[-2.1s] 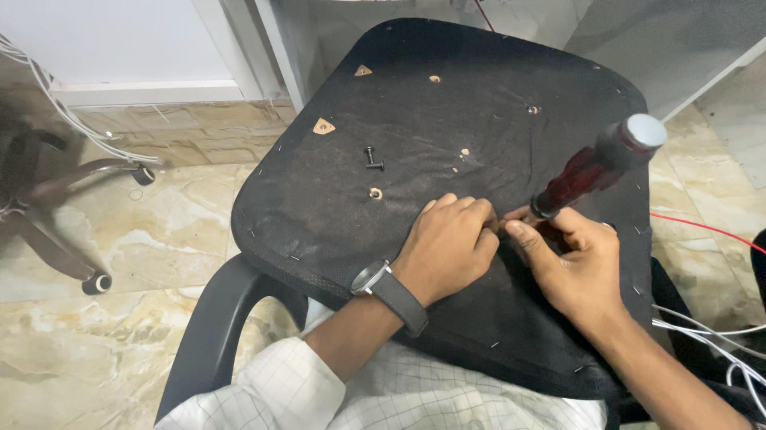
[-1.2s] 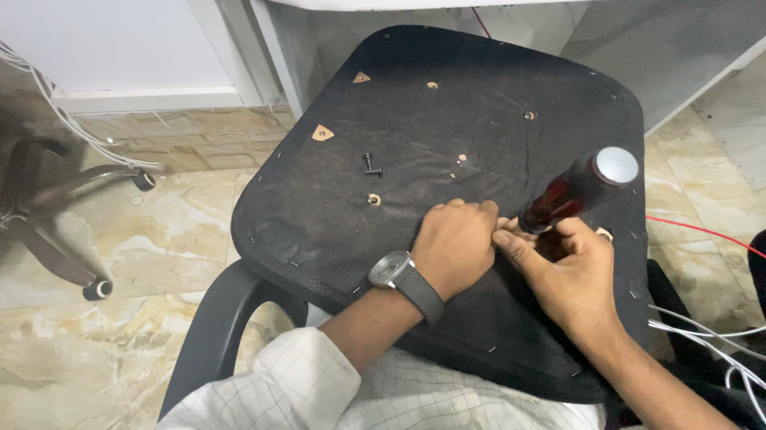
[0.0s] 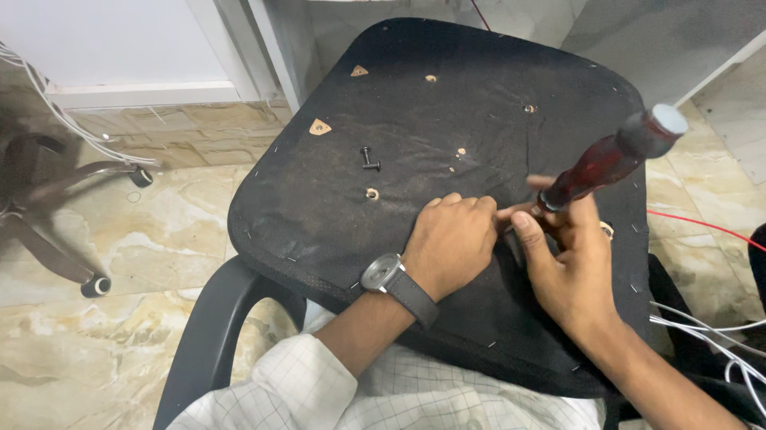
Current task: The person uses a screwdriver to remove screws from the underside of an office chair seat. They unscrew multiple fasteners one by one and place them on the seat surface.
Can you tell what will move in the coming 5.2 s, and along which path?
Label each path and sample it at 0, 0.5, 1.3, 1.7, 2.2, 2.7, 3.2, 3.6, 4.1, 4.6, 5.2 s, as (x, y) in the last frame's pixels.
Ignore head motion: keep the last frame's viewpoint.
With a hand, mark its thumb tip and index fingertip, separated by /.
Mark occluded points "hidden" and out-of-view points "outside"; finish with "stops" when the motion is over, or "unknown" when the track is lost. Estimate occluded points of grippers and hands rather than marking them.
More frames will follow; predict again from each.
red-handled screwdriver: (595, 168) (582, 190) (583, 222) (590, 182) (592, 177) (589, 169) (577, 171) (663, 155) (550, 167) (542, 173) (538, 172)
left hand: (495, 223)/(485, 224) (499, 215)/(483, 223) (491, 236)/(486, 226) (509, 238)/(489, 219) (497, 238)/(490, 234) (502, 247)/(484, 224) (491, 247)/(486, 221) (497, 245)/(485, 228) (484, 272)/(478, 238) (494, 283)/(475, 238) (501, 285)/(480, 236)
right hand: (516, 219)/(532, 185) (531, 231)/(560, 190) (531, 245)/(547, 203) (529, 213)/(555, 180) (533, 211)/(564, 177) (535, 202)/(572, 144) (524, 209)/(581, 145) (595, 175)/(685, 116) (554, 200)/(564, 151) (547, 202)/(558, 166) (543, 203)/(553, 165)

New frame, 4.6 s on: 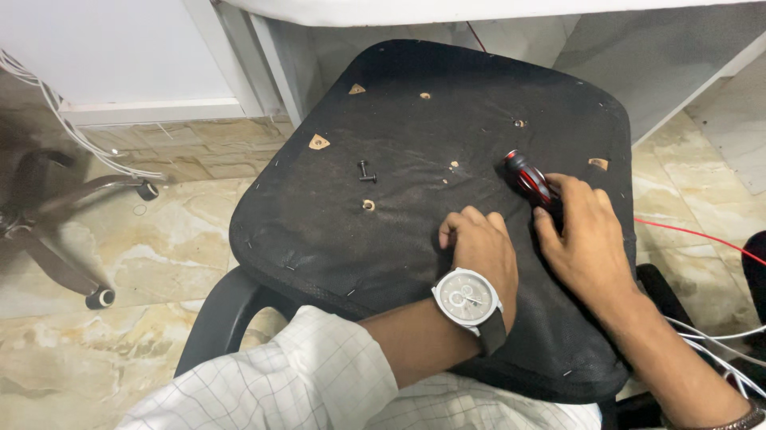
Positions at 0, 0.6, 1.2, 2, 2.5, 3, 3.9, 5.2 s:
red-handled screwdriver: (535, 185) (531, 184) (528, 183) (591, 177) (615, 180) (588, 195) (477, 277) (521, 286)
left hand: (490, 292)/(471, 248) (497, 294)/(476, 247) (497, 296)/(479, 250) (496, 261)/(496, 249) (488, 254)/(487, 248) (488, 256)/(487, 248) (487, 254)/(479, 245) (488, 237)/(483, 239)
right hand: (540, 213)/(550, 179) (537, 214)/(545, 178) (536, 215)/(543, 179) (554, 203)/(576, 170) (566, 199)/(584, 172) (531, 212)/(556, 181) (444, 296)/(476, 296) (463, 241)/(495, 254)

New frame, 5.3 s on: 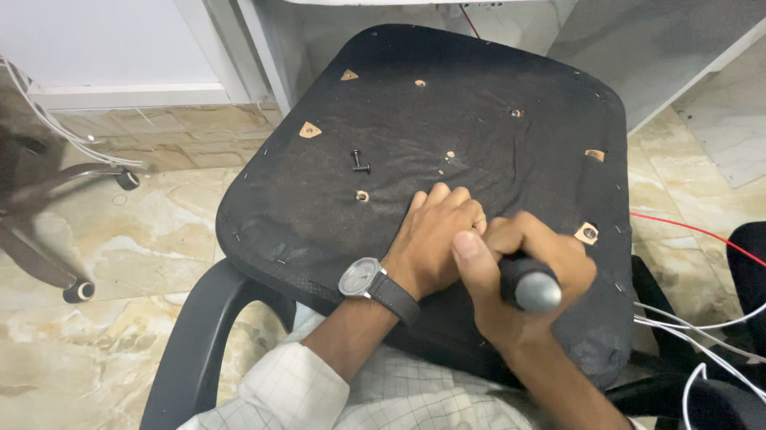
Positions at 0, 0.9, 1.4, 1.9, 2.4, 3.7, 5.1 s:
red-handled screwdriver: (523, 276) (521, 217) (552, 206) (612, 184) (632, 170) (636, 170) (644, 197)
left hand: (484, 230)/(472, 235) (478, 238)/(477, 231) (494, 250)/(475, 231) (491, 242)/(477, 220) (481, 251)/(489, 225) (482, 280)/(466, 246) (483, 238)/(492, 222)
right hand: (463, 228)/(489, 259) (482, 241)/(497, 221) (506, 233)/(519, 205) (543, 203)/(558, 178) (561, 193)/(579, 170) (561, 188)/(579, 163) (570, 210)/(583, 192)

